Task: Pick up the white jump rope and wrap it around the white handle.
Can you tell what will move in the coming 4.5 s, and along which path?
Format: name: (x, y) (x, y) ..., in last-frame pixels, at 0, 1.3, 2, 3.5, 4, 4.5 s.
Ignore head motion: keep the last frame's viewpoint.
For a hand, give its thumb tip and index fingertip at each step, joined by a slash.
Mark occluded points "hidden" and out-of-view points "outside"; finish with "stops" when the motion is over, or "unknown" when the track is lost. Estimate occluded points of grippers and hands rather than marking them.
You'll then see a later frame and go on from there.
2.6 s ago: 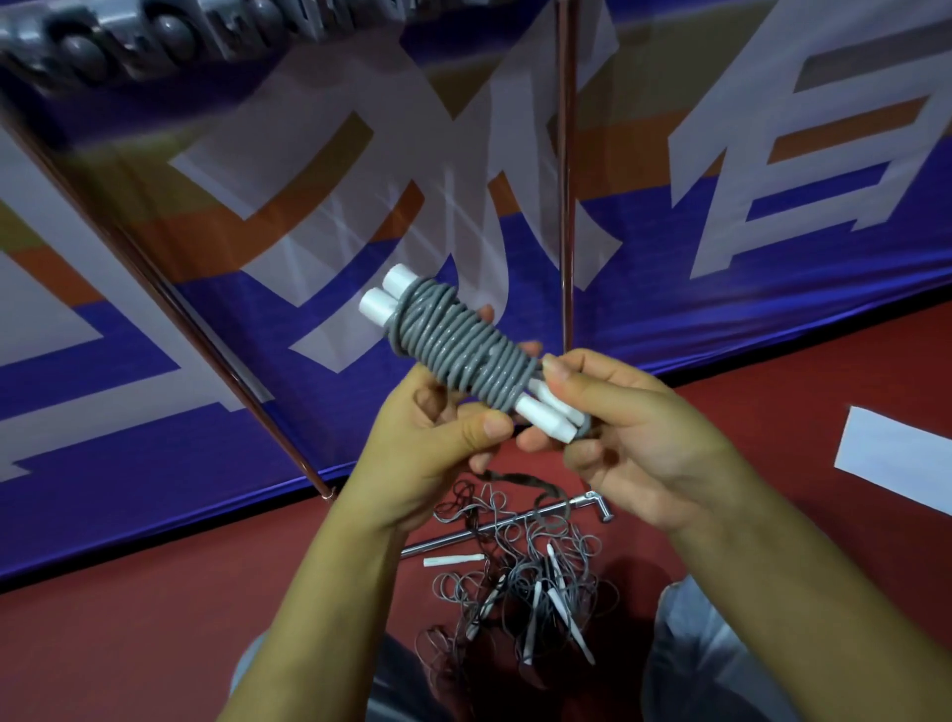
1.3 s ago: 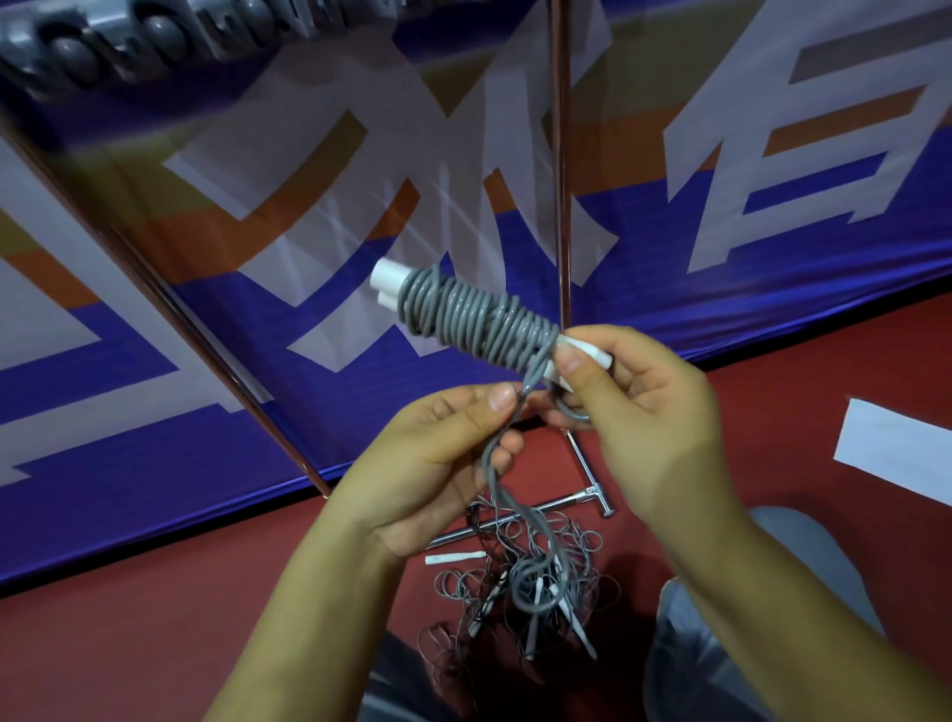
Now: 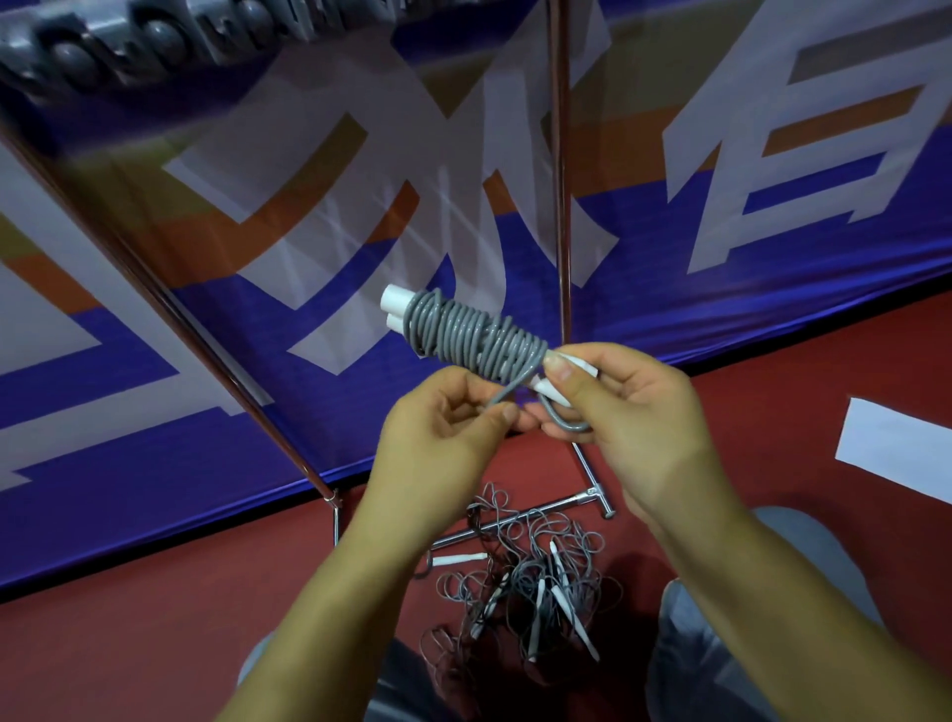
grey-corded jump rope with white handles: (479, 342) (479, 347) (463, 354) (425, 355) (437, 401) (434, 407)
left hand: (514, 410)/(517, 415) (558, 432)/(558, 421) (517, 453)/(502, 425) (505, 404)/(492, 396) unknown
right hand: (545, 361)/(539, 363) (559, 371)/(542, 358) (549, 372)/(531, 391) (507, 390)/(500, 377) (556, 372)/(543, 389) (547, 375)/(526, 402)

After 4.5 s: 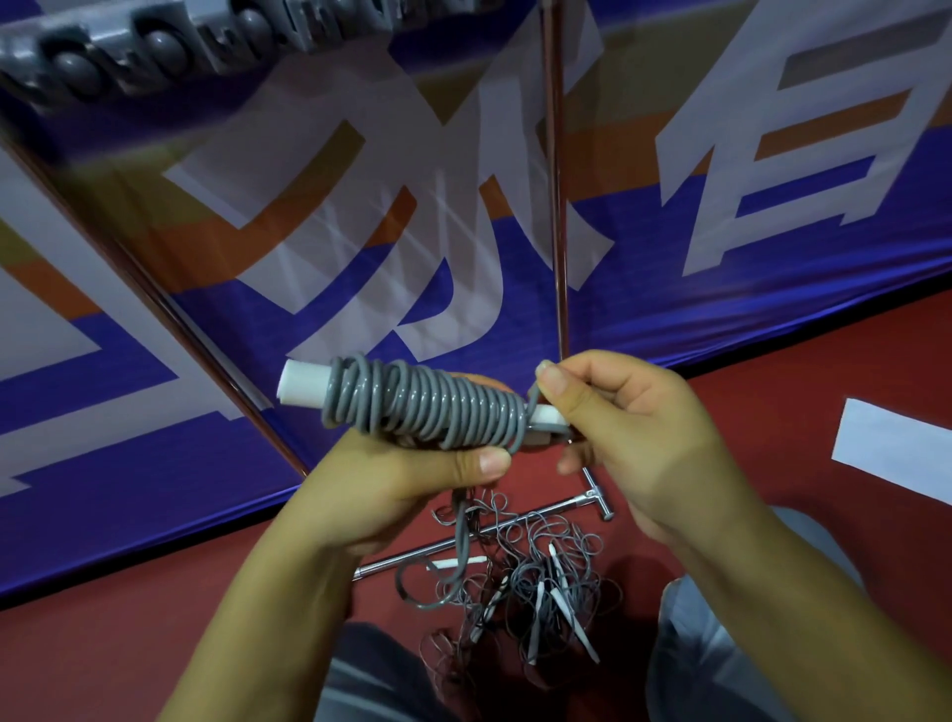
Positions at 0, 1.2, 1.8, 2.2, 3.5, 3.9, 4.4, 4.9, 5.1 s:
grey-corded jump rope with white handles: (431, 406) (443, 373) (454, 342) (436, 369) (511, 432) (529, 396) (500, 386) (467, 374) (465, 367)
left hand: (514, 464)/(512, 426) (527, 432)/(532, 417) (524, 426)/(553, 476) (524, 437)/(550, 439) (503, 399)/(500, 391) (516, 402)/(525, 394) unknown
right hand: (541, 373)/(521, 400) (511, 382)/(530, 377) (552, 342)/(556, 355) (550, 345)/(555, 361) (521, 402)/(540, 370) (523, 376)/(554, 361) unknown

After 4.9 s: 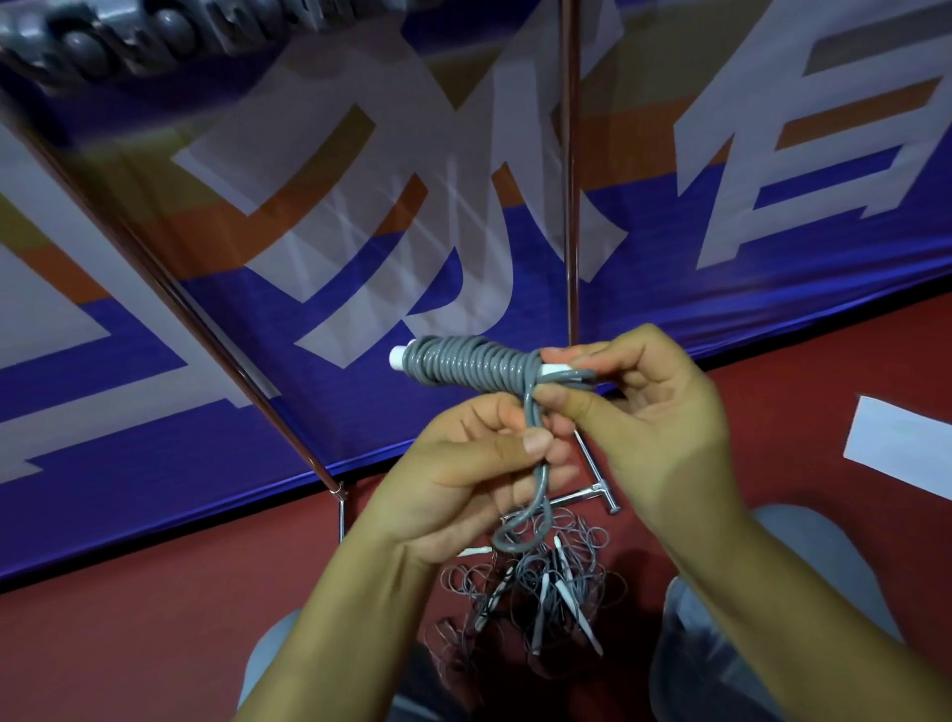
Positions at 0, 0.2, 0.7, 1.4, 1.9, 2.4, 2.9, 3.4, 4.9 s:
grey-corded jump rope with white handles: (483, 366) (480, 359) (499, 285) (458, 272) (464, 305) (459, 322) (459, 318) (470, 273) (473, 502)
left hand: (563, 453)/(564, 437) (570, 449)/(534, 442) (536, 351)/(556, 349) (533, 363)/(539, 336) (524, 375)/(544, 382) (518, 382)/(548, 399) (532, 361)/(539, 375) (544, 373)/(492, 372) (538, 402)/(538, 392)
right hand: (539, 398)/(579, 373) (539, 393)/(573, 377) (566, 290)/(604, 291) (546, 266)/(577, 285) (540, 294)/(573, 304) (531, 308)/(567, 321) (527, 310)/(569, 318) (577, 274)/(590, 288) (536, 413)/(565, 392)

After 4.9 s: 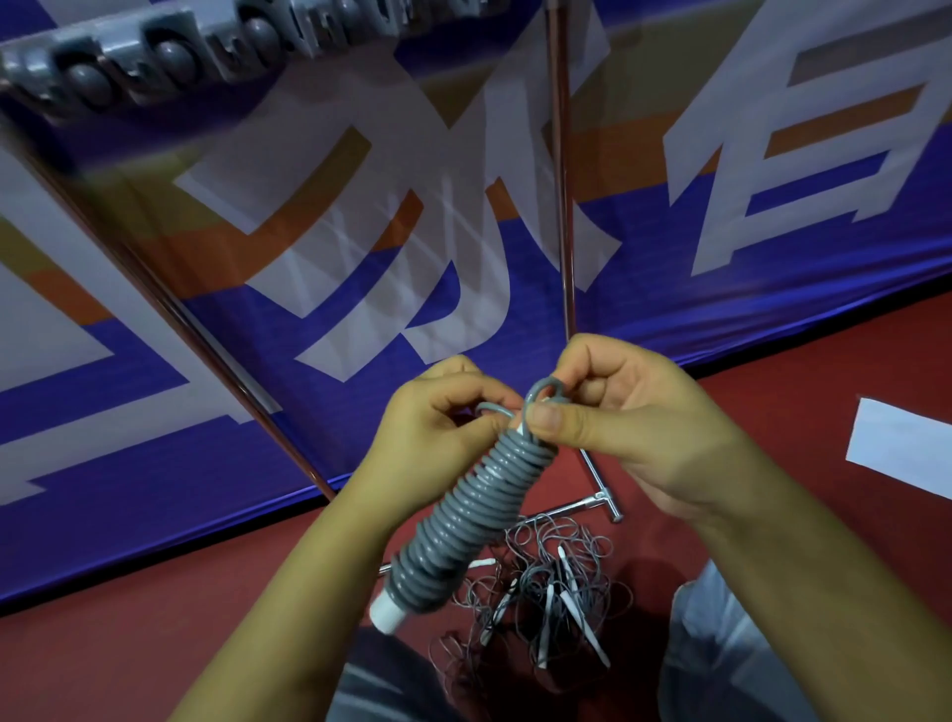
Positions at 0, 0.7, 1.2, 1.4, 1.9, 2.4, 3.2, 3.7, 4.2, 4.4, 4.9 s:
grey-corded jump rope with white handles: (470, 514) (484, 482) (498, 444) (492, 464) (517, 470) (539, 463) (539, 485) (537, 503) (527, 498) (532, 480) (518, 447)
left hand: (533, 413)/(532, 403) (506, 378)/(471, 387) (497, 370)/(511, 376) (499, 383)/(507, 397) (484, 392)/(485, 395) (489, 399)/(515, 400) (497, 408)/(496, 378) (504, 414)/(514, 409) (510, 414)/(488, 409) (493, 408)/(503, 392) (455, 362)/(472, 371)
right hand: (529, 425)/(557, 403) (517, 392)/(536, 359) (500, 385)/(518, 360) (495, 392)/(513, 370) (479, 418)/(514, 366) (491, 420)/(509, 395) (497, 427)/(533, 378) (514, 426)/(509, 395) (493, 445)/(498, 393) (497, 425)/(510, 381) (464, 402)/(468, 360)

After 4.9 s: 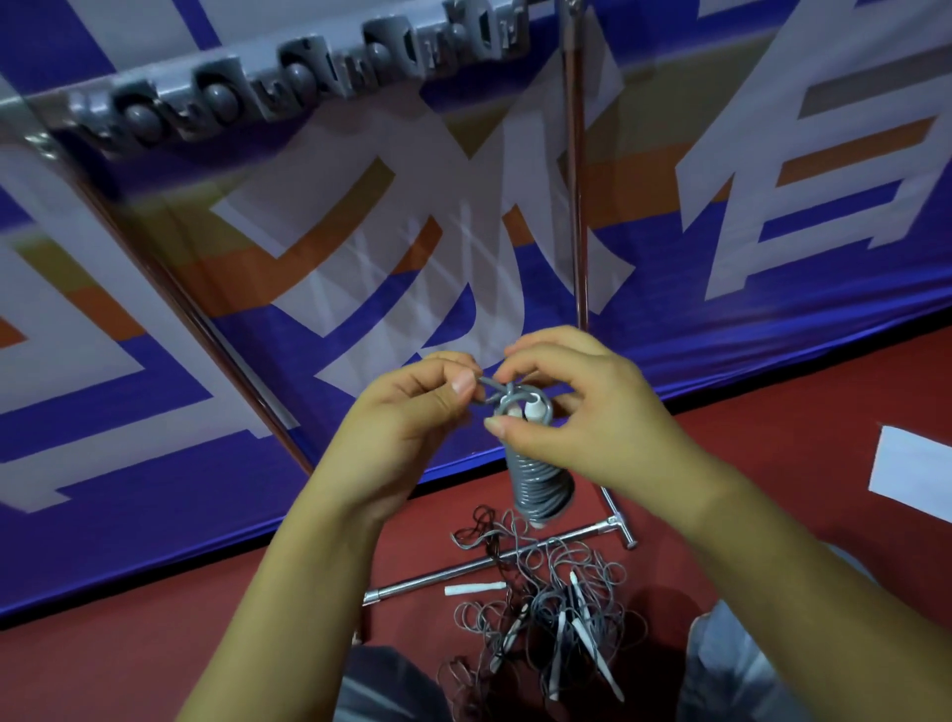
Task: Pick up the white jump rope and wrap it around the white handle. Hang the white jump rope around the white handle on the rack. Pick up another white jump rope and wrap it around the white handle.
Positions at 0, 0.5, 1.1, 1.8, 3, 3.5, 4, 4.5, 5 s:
grey-corded jump rope with white handles: (535, 469) (481, 414) (278, 312) (175, 265) hidden hidden hidden hidden (176, 228)
grey-corded jump rope with white handles: (571, 643) (571, 643) (571, 643) (571, 643) (571, 643) (532, 572) (531, 574) (518, 530) (485, 430)
left hand: (475, 386)/(492, 394) (358, 261)/(391, 334) (136, 194)/(134, 180) (74, 135)/(80, 130) (531, 593)/(534, 590) (518, 600)/(547, 614) (506, 595)/(540, 611) (532, 595)/(533, 585) (501, 445)/(507, 426)
right hand: (483, 424)/(488, 384) (433, 368)/(434, 341) (153, 220)/(146, 188) (91, 159)/(101, 149) (569, 638)/(578, 616) (574, 631)/(581, 620) (566, 635)/(579, 633) (542, 541)/(541, 555) (521, 426)/(496, 442)

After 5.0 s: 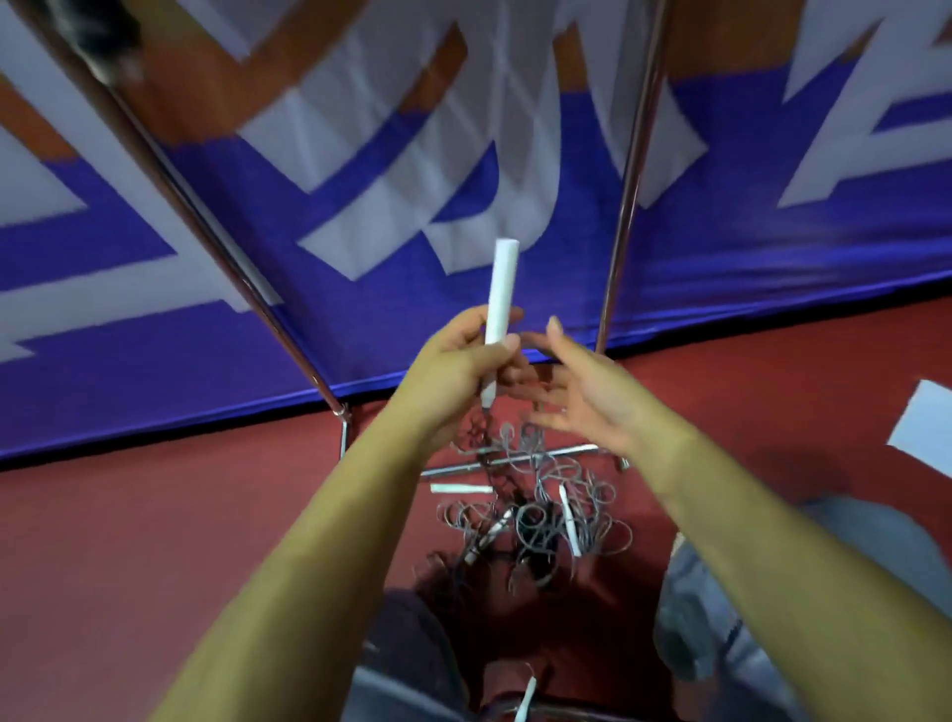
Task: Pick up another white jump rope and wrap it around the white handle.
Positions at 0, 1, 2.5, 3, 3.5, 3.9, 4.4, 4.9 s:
grey-corded jump rope with white handles: (497, 323) (474, 136) (510, 220) (570, 253) (546, 278) (556, 246) (563, 211) (637, 262)
left hand: (514, 343)/(526, 320) (504, 112)/(521, 96) (447, 81)/(443, 60) (536, 167)/(559, 114) (560, 307)/(591, 265) (542, 262)/(576, 276) (442, 156)/(536, 257) outside/(521, 79)
right hand: (542, 323)/(508, 340) (521, 231)/(496, 213) (601, 236)/(615, 290) (572, 132)/(532, 189) (548, 133)/(539, 141) (569, 76)/(559, 80) (527, 164)/(509, 159) (577, 256)/(542, 257)

